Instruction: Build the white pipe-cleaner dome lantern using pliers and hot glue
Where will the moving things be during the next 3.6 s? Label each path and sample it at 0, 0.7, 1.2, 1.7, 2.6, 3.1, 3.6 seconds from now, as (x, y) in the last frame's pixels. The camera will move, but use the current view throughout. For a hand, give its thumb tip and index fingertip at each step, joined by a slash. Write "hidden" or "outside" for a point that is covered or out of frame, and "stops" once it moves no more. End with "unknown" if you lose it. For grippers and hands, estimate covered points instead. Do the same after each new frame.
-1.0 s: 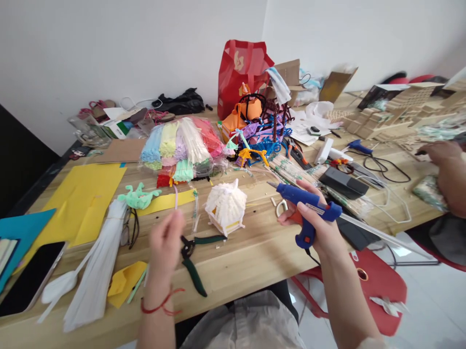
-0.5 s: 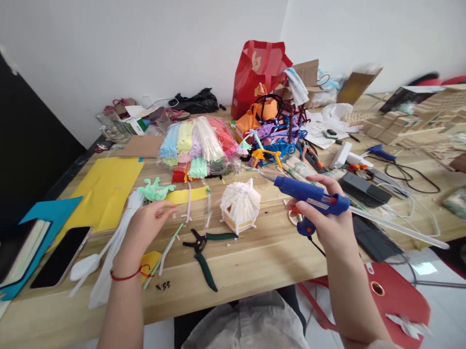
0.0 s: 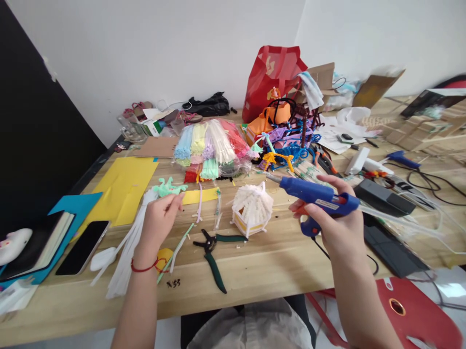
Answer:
blue hot glue gun: (317, 198) (271, 167) (269, 163) (268, 166) (269, 165) (274, 165) (280, 165)
short white pipe-cleaner piece: (181, 194) (204, 179) (207, 176) (216, 178) (218, 175) (216, 173) (208, 171)
left hand: (185, 197)/(185, 206) (204, 183)/(201, 164) (210, 178)/(206, 173) (213, 182)/(218, 177) (213, 181)/(217, 173) (211, 180)/(217, 172) (211, 171)/(209, 173)
right hand: (301, 203)/(318, 180) (278, 161)/(279, 148) (272, 159)/(276, 146) (264, 166)/(277, 147) (266, 164)/(280, 154) unknown

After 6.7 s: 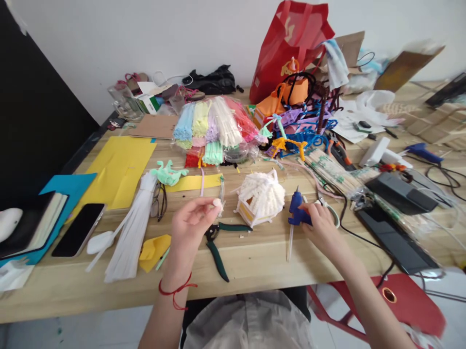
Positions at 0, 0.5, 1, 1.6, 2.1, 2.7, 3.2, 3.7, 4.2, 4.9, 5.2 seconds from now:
blue hot glue gun: (299, 210) (323, 227) stops
short white pipe-cleaner piece: (218, 204) (236, 202) (245, 203) (250, 200) (252, 198) hidden hidden hidden hidden hidden hidden
left hand: (220, 207)/(214, 202) (234, 206)/(232, 206) (244, 206)/(245, 206) (248, 203)/(250, 203) (251, 200)/(253, 200) (255, 215)/(250, 191) (257, 217)/(253, 193) (256, 216)/(253, 193) (256, 212)/(256, 208) (256, 210)/(258, 207) (258, 208)/(258, 208)
right hand: (308, 223)/(298, 211) (280, 196)/(281, 176) (268, 198)/(267, 179) (268, 198)/(267, 180) (268, 198)/(267, 181) (272, 195)/(267, 175) (259, 201)/(267, 178) (257, 204)/(266, 178) (263, 199)/(266, 178) (267, 198)/(267, 178) (264, 201)/(266, 179)

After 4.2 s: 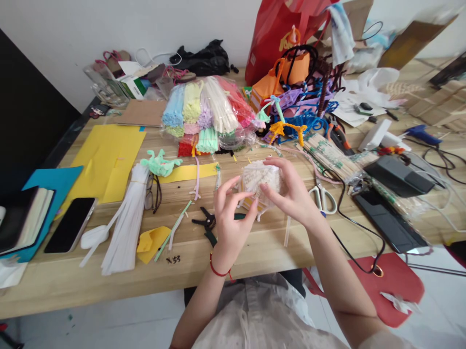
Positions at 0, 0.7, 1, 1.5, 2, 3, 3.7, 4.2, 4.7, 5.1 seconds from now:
left hand: (254, 201)/(254, 197) (254, 198)/(256, 196) (256, 196)/(256, 196) (257, 197)/(255, 200) (248, 198)/(252, 197) (256, 198)/(254, 202) (242, 201)/(247, 199) (234, 203)/(240, 200) (224, 214)/(229, 210) (203, 224)/(207, 219)

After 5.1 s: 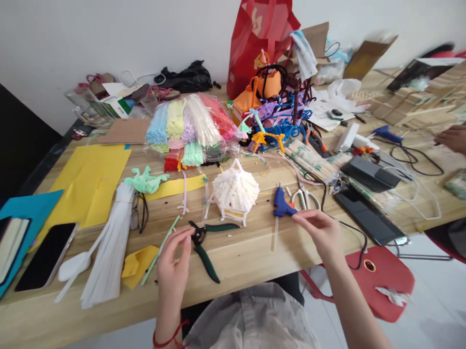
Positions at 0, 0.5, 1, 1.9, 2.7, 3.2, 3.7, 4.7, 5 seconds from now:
pale pink pipe cleaner: (185, 191) (185, 191) (185, 191) (185, 191) (185, 191) (185, 191) (185, 191) (172, 194) (174, 197)
left hand: (191, 239)/(195, 233) (245, 229)/(254, 226) (235, 234)/(244, 226) (231, 229)/(237, 230) (228, 227)/(234, 229) (194, 234)/(201, 242) (180, 213)/(184, 209) (154, 219)/(161, 217) (158, 218)/(166, 213)
right hand: (292, 218)/(298, 218) (254, 210)/(272, 263) (245, 221)/(267, 263) (237, 216)/(261, 264) (236, 224)/(259, 260) (252, 245)/(246, 255) (255, 248)/(263, 246) (203, 254)/(208, 222) (219, 250)/(206, 233)

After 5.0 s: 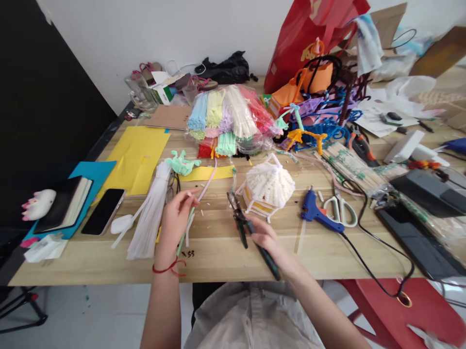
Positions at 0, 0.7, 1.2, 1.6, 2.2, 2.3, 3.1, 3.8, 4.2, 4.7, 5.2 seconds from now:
blue hot glue gun: (316, 211) (316, 211) (316, 211) (316, 211) (316, 211) (316, 211) (316, 211) (316, 211) (316, 211) (310, 208) (369, 214)
green-handled pliers: (245, 225) (254, 220) (258, 219) (253, 225) (253, 222) (250, 224) (245, 235) (239, 232) stops
left hand: (192, 196)/(198, 193) (234, 215)/(241, 216) (238, 217)/(245, 222) (244, 222)/(241, 205) (242, 220)/(237, 216) (241, 221)/(238, 207) (231, 212)/(229, 215) (210, 197)/(206, 200) (211, 198)/(207, 192) (218, 207)/(217, 208) (231, 206)/(230, 206)
right hand: (248, 236)/(234, 218) (258, 237)/(256, 206) (259, 236)/(259, 207) (252, 248)/(246, 218) (256, 246)/(250, 216) (253, 250)/(245, 222) (239, 253)/(234, 234) (236, 246)/(239, 222) (241, 242)/(237, 225) (321, 223)/(312, 203) (358, 218)/(367, 206)

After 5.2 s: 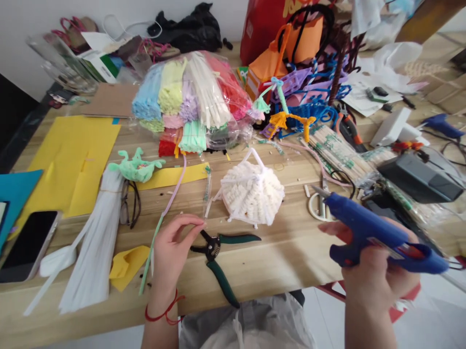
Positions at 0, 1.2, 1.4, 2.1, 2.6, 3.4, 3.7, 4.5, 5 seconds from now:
blue hot glue gun: (375, 236) (310, 234) stops
left hand: (203, 225)/(202, 225) (210, 227)/(210, 227) (210, 227)/(210, 227) (235, 218)/(236, 216) (244, 212)/(251, 208) stops
right hand: (361, 240)/(369, 220) (305, 243)/(319, 229) (304, 245)/(321, 231) (301, 246)/(318, 232) (300, 247)/(315, 232) (300, 246)/(315, 230) stops

